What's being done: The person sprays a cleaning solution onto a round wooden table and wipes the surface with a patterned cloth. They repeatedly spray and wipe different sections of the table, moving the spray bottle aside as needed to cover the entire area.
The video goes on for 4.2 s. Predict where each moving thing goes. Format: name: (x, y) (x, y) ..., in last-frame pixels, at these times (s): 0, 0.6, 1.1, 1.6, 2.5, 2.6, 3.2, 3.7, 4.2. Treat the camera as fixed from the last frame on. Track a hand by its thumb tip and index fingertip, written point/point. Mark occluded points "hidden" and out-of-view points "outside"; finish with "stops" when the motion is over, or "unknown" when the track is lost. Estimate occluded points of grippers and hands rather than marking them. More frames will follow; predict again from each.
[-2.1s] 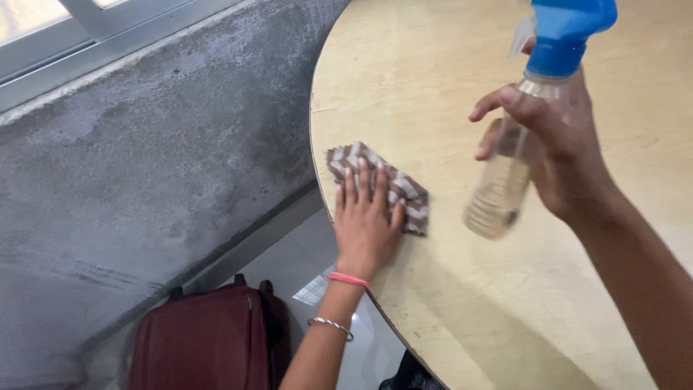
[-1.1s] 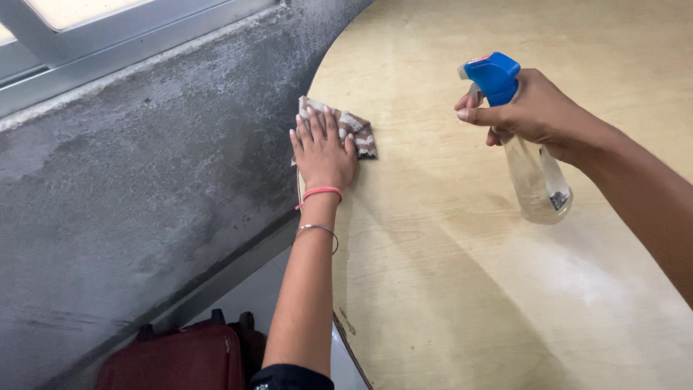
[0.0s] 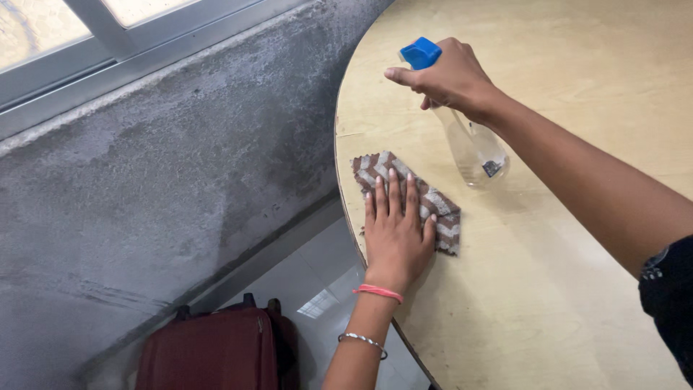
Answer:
brown and white chevron cloth: (407, 203) (392, 164) (441, 176) (502, 218) (497, 202) (488, 199) (424, 108) (383, 126) (413, 219)
clear spray bottle with blue nozzle: (457, 119) (591, 105) outside outside outside stops
left hand: (432, 217)/(408, 175) (417, 179)/(394, 141) (463, 194)/(450, 154) (528, 239)/(517, 193) (491, 228)/(486, 181) (468, 216)/(472, 177) (409, 119)/(410, 91) (371, 142)/(363, 112) (407, 244)/(387, 202)
right hand: (392, 78)/(424, 90) (528, 51)/(552, 56) (654, 125)/(672, 134) outside (493, 226)/(501, 183) (471, 209)/(475, 169) (411, 109)/(414, 85) (374, 135)/(369, 110) (412, 242)/(396, 204)

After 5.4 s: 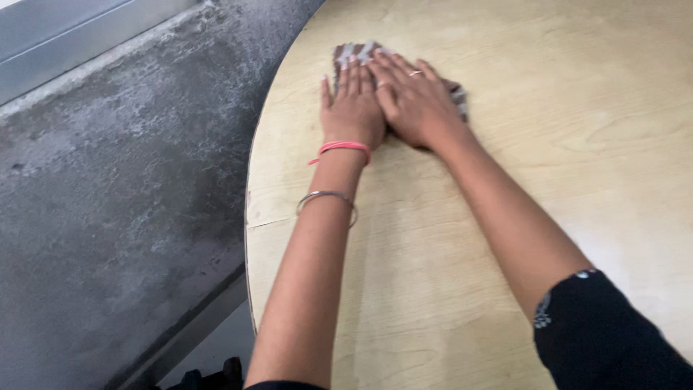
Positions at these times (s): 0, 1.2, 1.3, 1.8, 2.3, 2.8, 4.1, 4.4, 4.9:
brown and white chevron cloth: (393, 85) (591, 291) (618, 269) (650, 113) (360, 28) (317, 148) (447, 123) (350, 184) (524, 352)
left hand: (374, 92)/(361, 60) (556, 297)/(557, 244) (580, 271)/(591, 222) (631, 111)/(625, 72) (339, 36)/(330, 3) (289, 166)/(260, 124) (430, 133)/(404, 94) (334, 207)/(301, 163) outside/(476, 313)
right hand: (385, 86)/(376, 58) (588, 328)/(601, 272) (614, 296)/(637, 247) (646, 113)/(661, 81) (348, 26)/outside (289, 159)/(286, 117) (442, 129)/(439, 88) (332, 211)/(317, 163) outside/(500, 320)

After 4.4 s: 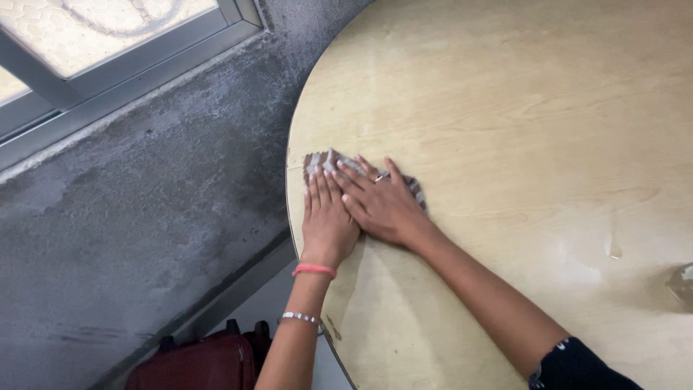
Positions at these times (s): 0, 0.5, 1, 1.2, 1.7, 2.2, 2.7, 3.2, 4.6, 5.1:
brown and white chevron cloth: (360, 184) (460, 277) (474, 195) (410, 199) (438, 317) (529, 287) (391, 230) (425, 359) (606, 330) (579, 232)
left hand: (349, 200)/(328, 172) (449, 307)/(433, 256) (459, 206)/(449, 172) (398, 214)/(382, 180) (433, 354)/(406, 300) (470, 279)/(474, 235) (343, 243)/(322, 210) (411, 262)/(386, 218) (531, 302)/(498, 227) outside
right hand: (348, 199)/(338, 171) (451, 309)/(447, 260) (459, 208)/(460, 174) (398, 214)/(392, 182) (435, 358)/(420, 306) (501, 277)/(521, 233) (363, 231)/(366, 188) (408, 367)/(391, 316) (570, 328)/(569, 267) (556, 238)/(588, 197)

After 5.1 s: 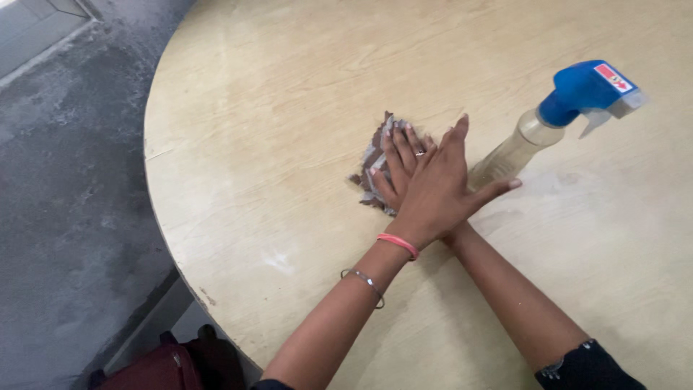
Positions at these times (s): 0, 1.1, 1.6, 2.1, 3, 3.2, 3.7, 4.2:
brown and white chevron cloth: (392, 168) (389, 204) (438, 124) (489, 216) (422, 94) (474, 86) (511, 190) (433, 196)
clear spray bottle with blue nozzle: (536, 130) (291, 122) (296, 119) stops
left hand: (513, 187)/(461, 118) (316, 149)/(285, 128) (331, 159)/(276, 128) (411, 185)/(413, 139) (390, 178)/(361, 139) (389, 177)/(363, 140) (396, 163)/(370, 127) (381, 162)/(365, 131)
right hand: (377, 178)/(390, 135) (356, 209)/(363, 158) (411, 114)/(424, 89) (449, 209)/(479, 162) (403, 84)/(410, 54) (452, 73)/(472, 43) (479, 174)/(514, 137) (413, 198)/(417, 152)

